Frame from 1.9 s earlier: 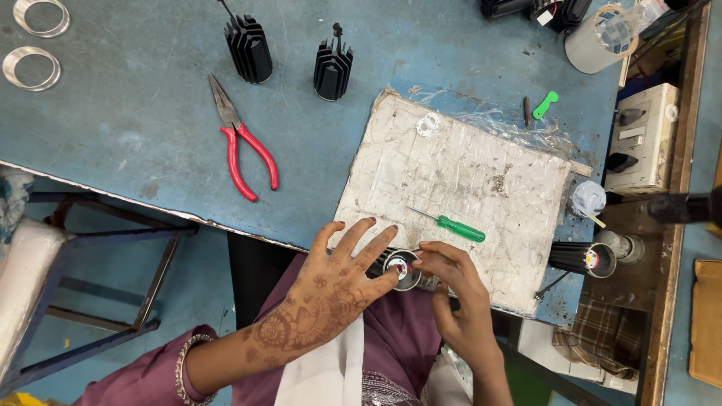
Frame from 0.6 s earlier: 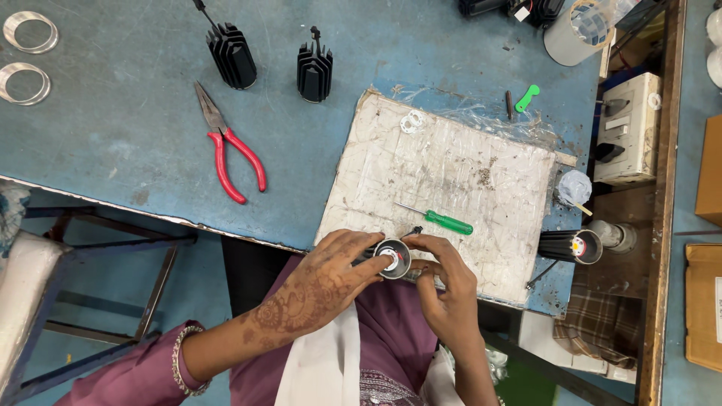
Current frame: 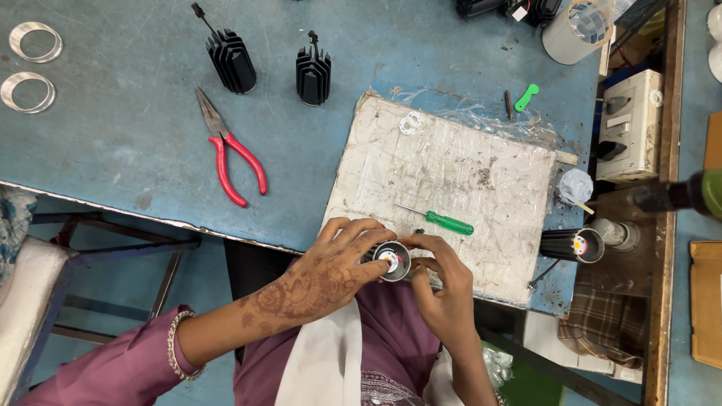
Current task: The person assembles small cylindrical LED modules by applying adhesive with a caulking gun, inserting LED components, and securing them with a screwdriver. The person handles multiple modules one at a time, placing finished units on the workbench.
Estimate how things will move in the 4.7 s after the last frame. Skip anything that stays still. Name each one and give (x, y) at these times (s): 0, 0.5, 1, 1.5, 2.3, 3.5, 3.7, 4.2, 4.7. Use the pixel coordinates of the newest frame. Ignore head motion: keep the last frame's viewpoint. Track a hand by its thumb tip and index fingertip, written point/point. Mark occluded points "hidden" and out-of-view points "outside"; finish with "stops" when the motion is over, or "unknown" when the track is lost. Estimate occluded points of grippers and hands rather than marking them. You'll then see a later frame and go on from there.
black finned cylindrical LED module: (387, 261) (386, 261) (387, 260) (384, 258) (369, 246) (364, 240) (363, 238) (363, 240) (368, 244)
left hand: (367, 275)/(385, 263) (367, 273)/(382, 267) (367, 275)/(385, 265) (365, 281)/(383, 254) (376, 230)/(391, 209) (371, 226)/(381, 195) (370, 222)/(383, 193) (371, 216)/(385, 191) (372, 236)/(372, 182)
right hand: (419, 266)/(408, 238) (395, 257)/(399, 241) (392, 255)/(398, 241) (388, 247)/(393, 239) (376, 244)/(383, 233) stops

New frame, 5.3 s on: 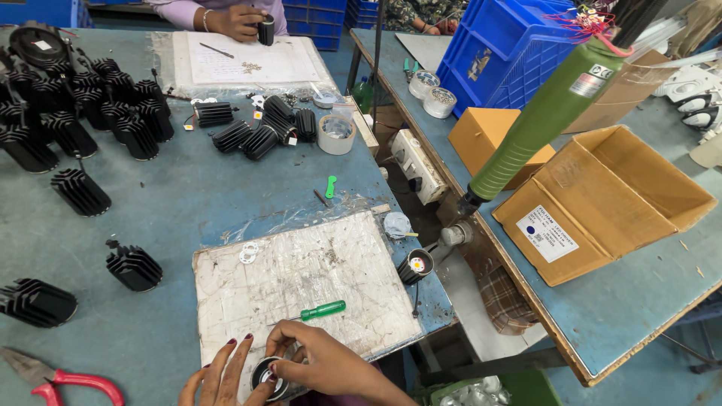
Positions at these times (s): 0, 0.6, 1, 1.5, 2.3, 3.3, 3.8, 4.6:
green electric screwdriver: (536, 126) (536, 126) (536, 126) (536, 126) (516, 125) (393, 223) (426, 253) (413, 262)
left hand: (279, 384)/(277, 369) (279, 381)/(281, 361) (282, 359)/(261, 314) (281, 364)/(277, 335) (289, 380)/(288, 359) (285, 391)/(277, 367) (286, 399)/(278, 373) (280, 391)/(282, 363)
right hand: (272, 370)/(271, 356) (274, 370)/(275, 357) (269, 374)/(273, 357) (360, 300)/(354, 287) (571, 119)/(508, 98) (433, 235)/(346, 237) (455, 294)/(359, 277) (455, 310)/(354, 288)

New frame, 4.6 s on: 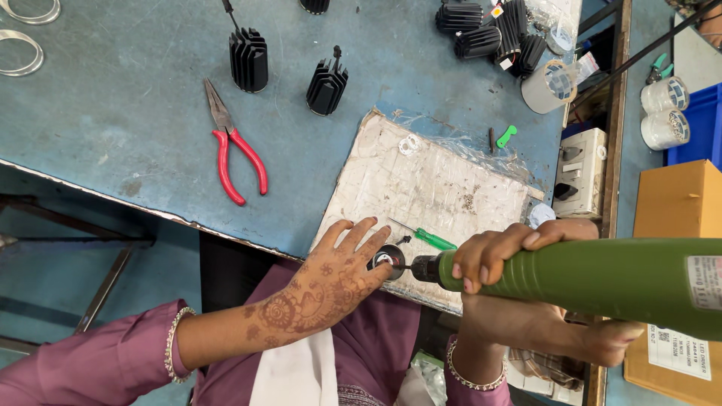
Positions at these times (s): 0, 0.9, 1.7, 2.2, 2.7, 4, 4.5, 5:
green electric screwdriver: (598, 279) (582, 277) (608, 293) (607, 274) (617, 277) (641, 307) (593, 256) (601, 259)
right hand: (652, 366)/(530, 257) (632, 361)/(523, 255) (612, 321)/(512, 222) (602, 310)/(499, 219) (601, 306)/(498, 217) (601, 314)/(506, 221) (568, 278)/(480, 205) (571, 284)/(485, 207)

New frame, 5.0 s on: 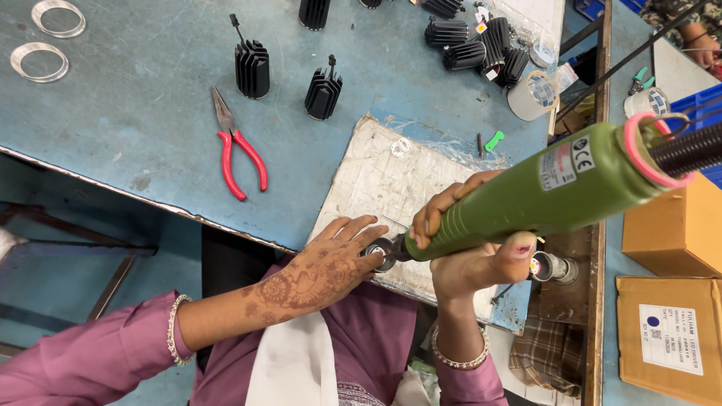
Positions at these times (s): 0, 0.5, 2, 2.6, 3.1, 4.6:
black finned cylindrical LED module: (378, 254) (378, 253) (378, 253) (377, 253) (371, 252) (356, 247)
green electric screwdriver: (532, 194) (543, 206) (545, 203) (517, 188) (500, 205) (594, 265)
left hand: (371, 272)/(380, 254) (372, 274)/(379, 257) (369, 269)/(378, 250) (370, 273)/(378, 252) (364, 275)/(373, 255) (369, 271)/(375, 226)
right hand: (538, 252)/(466, 194) (548, 255)/(469, 203) (553, 262)/(476, 199) (525, 232)/(460, 189) (517, 247)/(454, 198) (643, 301)/(554, 245)

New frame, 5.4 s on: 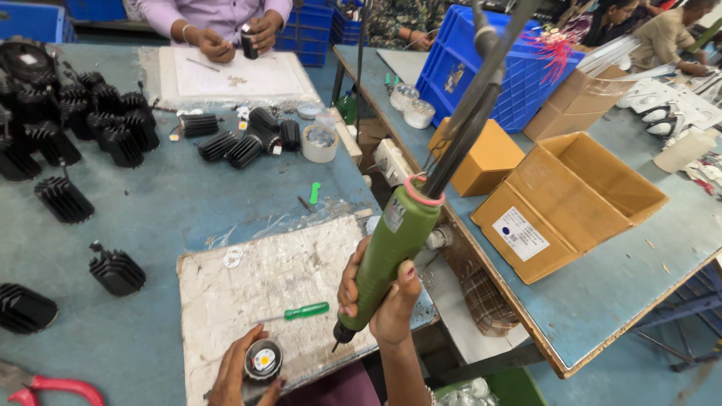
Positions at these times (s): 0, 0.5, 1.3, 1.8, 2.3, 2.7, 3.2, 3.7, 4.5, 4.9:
black finned cylindrical LED module: (263, 361) (274, 363) (278, 359) stops
green electric screwdriver: (384, 259) (407, 245) (346, 248) (347, 245) (355, 245) (352, 246) (354, 244) (350, 246) (343, 242) (343, 243)
left hand: (290, 369)/(262, 322) (298, 378)/(262, 350) (290, 387)/(277, 360) (289, 385)/(275, 357) (289, 383)/(283, 363) (288, 382)/(281, 361) (287, 382)/(280, 363) (287, 380)/(281, 362) (288, 380)/(275, 355) (287, 378)/(275, 355)
right hand: (416, 267)/(360, 261) (442, 270)/(373, 256) (373, 277)/(318, 254) (374, 277)/(323, 255) (382, 276)/(336, 255) (377, 279)/(334, 253) (380, 275)/(335, 253) (377, 278)/(333, 254) (372, 272)/(318, 257) (371, 271)/(314, 257)

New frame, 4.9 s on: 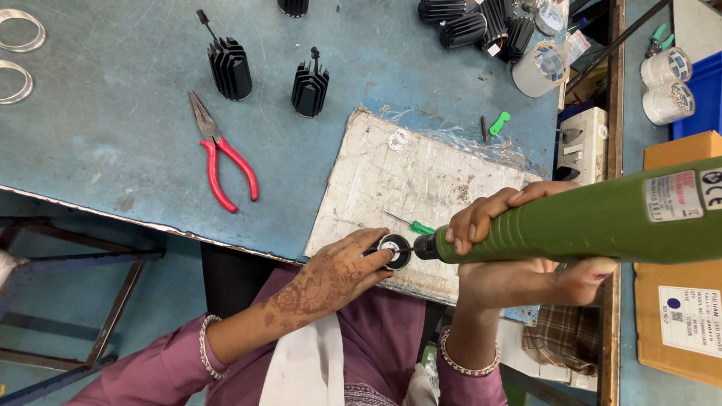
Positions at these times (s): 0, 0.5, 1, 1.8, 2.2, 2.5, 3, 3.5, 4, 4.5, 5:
green electric screwdriver: (589, 221) (588, 223) (568, 188) (542, 172) (542, 175) (543, 174) (559, 184) (571, 192) (590, 218) (599, 196) (616, 215)
right hand: (627, 284)/(517, 205) (614, 283)/(514, 205) (581, 252)/(489, 193) (544, 221)/(474, 179) (543, 221)/(475, 183) (550, 222)/(479, 182) (556, 246)/(485, 186) (563, 263)/(493, 191) (593, 287)/(511, 207) (612, 261)/(518, 194) (670, 285)/(549, 208)

